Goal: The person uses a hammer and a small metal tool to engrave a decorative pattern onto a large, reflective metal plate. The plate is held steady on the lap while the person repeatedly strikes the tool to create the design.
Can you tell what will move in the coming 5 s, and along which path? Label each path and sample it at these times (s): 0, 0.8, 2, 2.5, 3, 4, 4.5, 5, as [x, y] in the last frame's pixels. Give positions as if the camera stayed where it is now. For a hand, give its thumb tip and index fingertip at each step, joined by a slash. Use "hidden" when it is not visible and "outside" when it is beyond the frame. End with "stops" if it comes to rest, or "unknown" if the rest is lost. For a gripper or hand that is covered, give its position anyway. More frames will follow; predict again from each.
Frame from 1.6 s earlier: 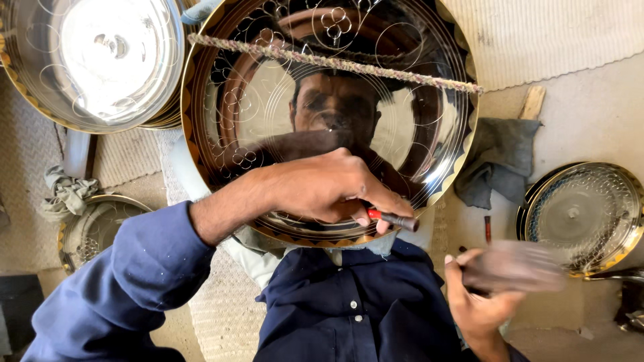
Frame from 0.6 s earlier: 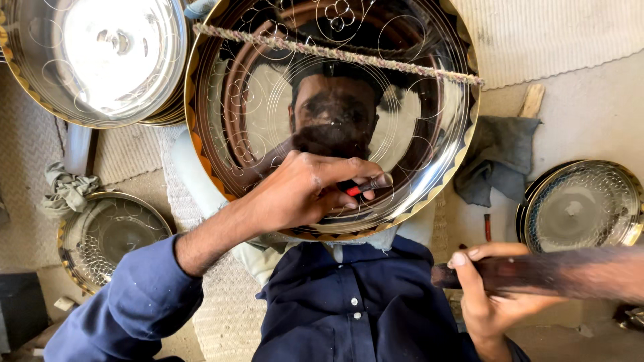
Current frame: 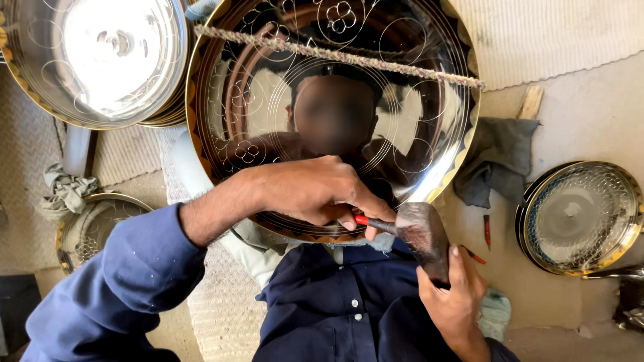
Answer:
small metal chisel with red band: [374, 223] [379, 208] [313, 184] [316, 180] [330, 180] [365, 225] [341, 182] [315, 179]
dark wooden mallet: [427, 241] [443, 227] [397, 164] [468, 146] [421, 178] [423, 246] [526, 165] [409, 170]
left hand: [350, 219]/[400, 217] [353, 213]/[396, 200] [321, 186]/[303, 167] [324, 196]/[311, 158] [330, 198]/[333, 154] [346, 229]/[394, 211] [332, 200]/[347, 159] [317, 194]/[314, 152]
right hand: [422, 267]/[453, 249] [439, 256]/[472, 230] [491, 187]/[416, 143] [488, 190]/[528, 136] [464, 226]/[446, 163] [419, 271]/[450, 242] [464, 221]/[511, 174] [476, 204]/[429, 154]

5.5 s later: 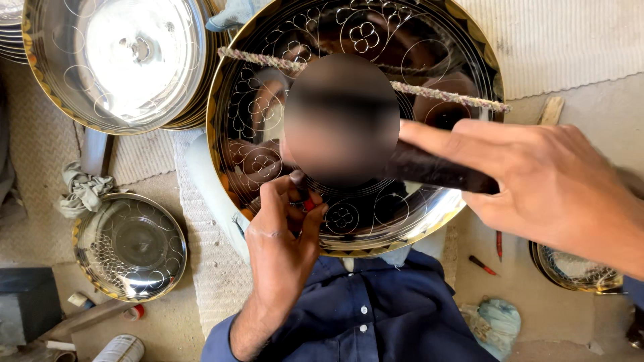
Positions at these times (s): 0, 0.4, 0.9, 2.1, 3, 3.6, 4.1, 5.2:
small metal chisel with red band: [304, 193] [327, 193] [370, 209] [357, 198] [319, 194] [326, 190] [364, 207] [336, 191]
dark wooden mallet: [408, 163] [416, 173] [461, 212] [519, 223] [414, 183] [448, 146] [430, 225] [440, 189]
left hand: [321, 206]/[297, 182] [334, 210]/[322, 171] [350, 231]/[378, 193] [344, 220]/[370, 173] [326, 209]/[317, 166] [330, 215]/[323, 170] [345, 229]/[374, 188] [328, 218]/[337, 173]
right hand: [472, 190]/[404, 128] [483, 209]/[439, 136] [466, 262]/[486, 197] [465, 268]/[511, 228] [482, 218]/[430, 157] [479, 213]/[475, 122] [452, 275]/[463, 221] [469, 244]/[469, 176]

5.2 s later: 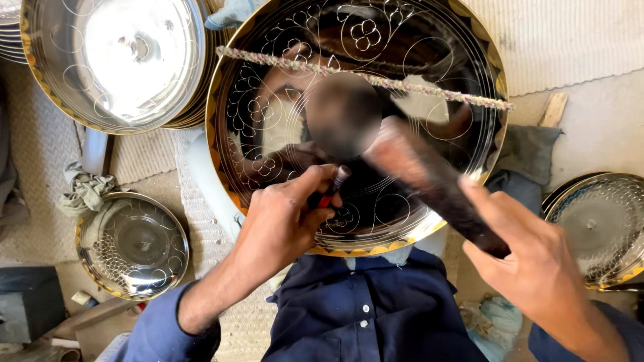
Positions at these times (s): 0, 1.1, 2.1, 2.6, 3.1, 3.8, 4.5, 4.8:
small metal chisel with red band: [333, 189] [339, 196] [323, 191] [341, 193] [359, 197] [384, 243] [326, 195] [318, 197]
dark wooden mallet: [438, 186] [430, 196] [414, 162] [432, 181] [455, 189] [496, 261] [480, 163] [407, 156]
left hand: [326, 215]/[334, 171] [335, 212]/[345, 169] [335, 208]/[319, 176] [345, 215]/[342, 169] [349, 221]/[363, 177] [353, 252]/[403, 238] [332, 212]/[320, 170] [327, 211]/[310, 172]
right hand: [468, 240]/[467, 172] [481, 239]/[447, 179] [471, 209]/[440, 132] [483, 227]/[458, 153] [483, 250]/[489, 168] [448, 279]/[497, 252] [477, 219]/[515, 151] [450, 205]/[412, 138]

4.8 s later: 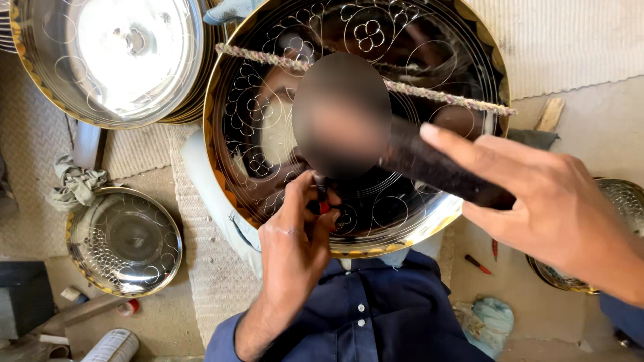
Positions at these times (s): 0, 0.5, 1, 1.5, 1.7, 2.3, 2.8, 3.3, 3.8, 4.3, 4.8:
small metal chisel with red band: [322, 197] [311, 202] [317, 199] [356, 197] [376, 206] [334, 196] [315, 197] [311, 203] [315, 203] [325, 195] [360, 192]
dark wooden mallet: [415, 159] [405, 155] [398, 161] [449, 191] [453, 208] [452, 183] [397, 155] [387, 152] [377, 159] [403, 147] [446, 161]
left hand: [331, 212]/[315, 172] [333, 211]/[300, 192] [337, 212]/[310, 188] [359, 220]/[359, 172] [367, 227]/[387, 180] [345, 213]/[325, 174] [335, 210]/[307, 187] [337, 209]/[299, 199] [340, 208]/[304, 201] [346, 210]/[319, 186] [364, 218]/[360, 178]
right hand: [456, 210]/[421, 141] [475, 193]/[407, 128] [467, 211]/[407, 141] [496, 243]/[471, 169] [487, 262]/[482, 200] [500, 232]/[488, 174] [461, 195]/[397, 130] [459, 171]/[383, 125] [458, 188]/[381, 135] [470, 195]/[407, 124] [506, 221]/[468, 146]

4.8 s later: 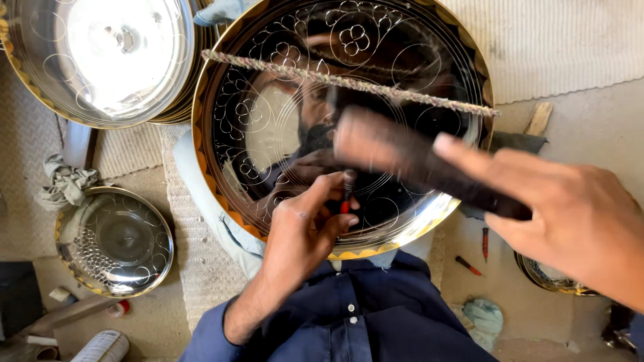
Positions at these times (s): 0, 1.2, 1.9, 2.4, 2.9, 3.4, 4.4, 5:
small metal chisel with red band: [347, 194] [371, 198] [379, 205] [397, 244] [394, 245] [396, 244] [337, 191] [346, 193]
dark wooden mallet: [431, 163] [508, 233] [474, 220] [470, 258] [451, 262] [456, 255] [477, 187] [422, 176]
left hand: [351, 220]/[346, 180] [366, 224]/[375, 180] [367, 226]/[389, 189] [359, 243]/[417, 237] [358, 245]/[418, 240] [371, 246]/[425, 235] [350, 210]/[333, 177] [354, 212]/[343, 173]
right hand: [489, 221]/[450, 148] [462, 303]/[528, 243] [474, 270]/[503, 216] [462, 286]/[504, 262] [452, 288]/[483, 274] [464, 282]/[486, 270] [477, 223]/[525, 184] [493, 224]/[443, 158]

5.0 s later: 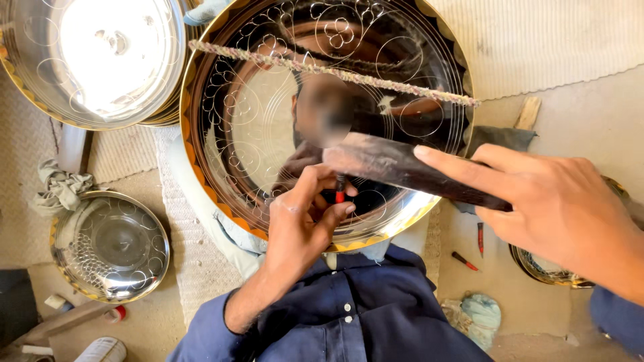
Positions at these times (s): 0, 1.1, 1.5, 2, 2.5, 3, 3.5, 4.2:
small metal chisel with red band: [340, 188] [325, 187] [356, 183] [382, 201] [391, 220] [399, 228] [392, 224] [274, 187]
dark wooden mallet: [415, 169] [459, 101] [443, 150] [453, 202] [465, 233] [511, 247] [456, 241] [517, 127]
left hand: [348, 206]/[336, 168] [344, 198]/[319, 173] [354, 201]/[354, 168] [366, 215]/[395, 182] [369, 231]/[409, 210] [375, 235]/[420, 222] [367, 229]/[415, 213] [295, 192]/[265, 172]
right hand: [485, 215]/[435, 150] [484, 173]/[506, 85] [491, 198]/[457, 120] [484, 250]/[490, 200] [466, 266]/[497, 232] [475, 267]/[540, 250] [468, 267]/[488, 241] [456, 184]/[544, 131]

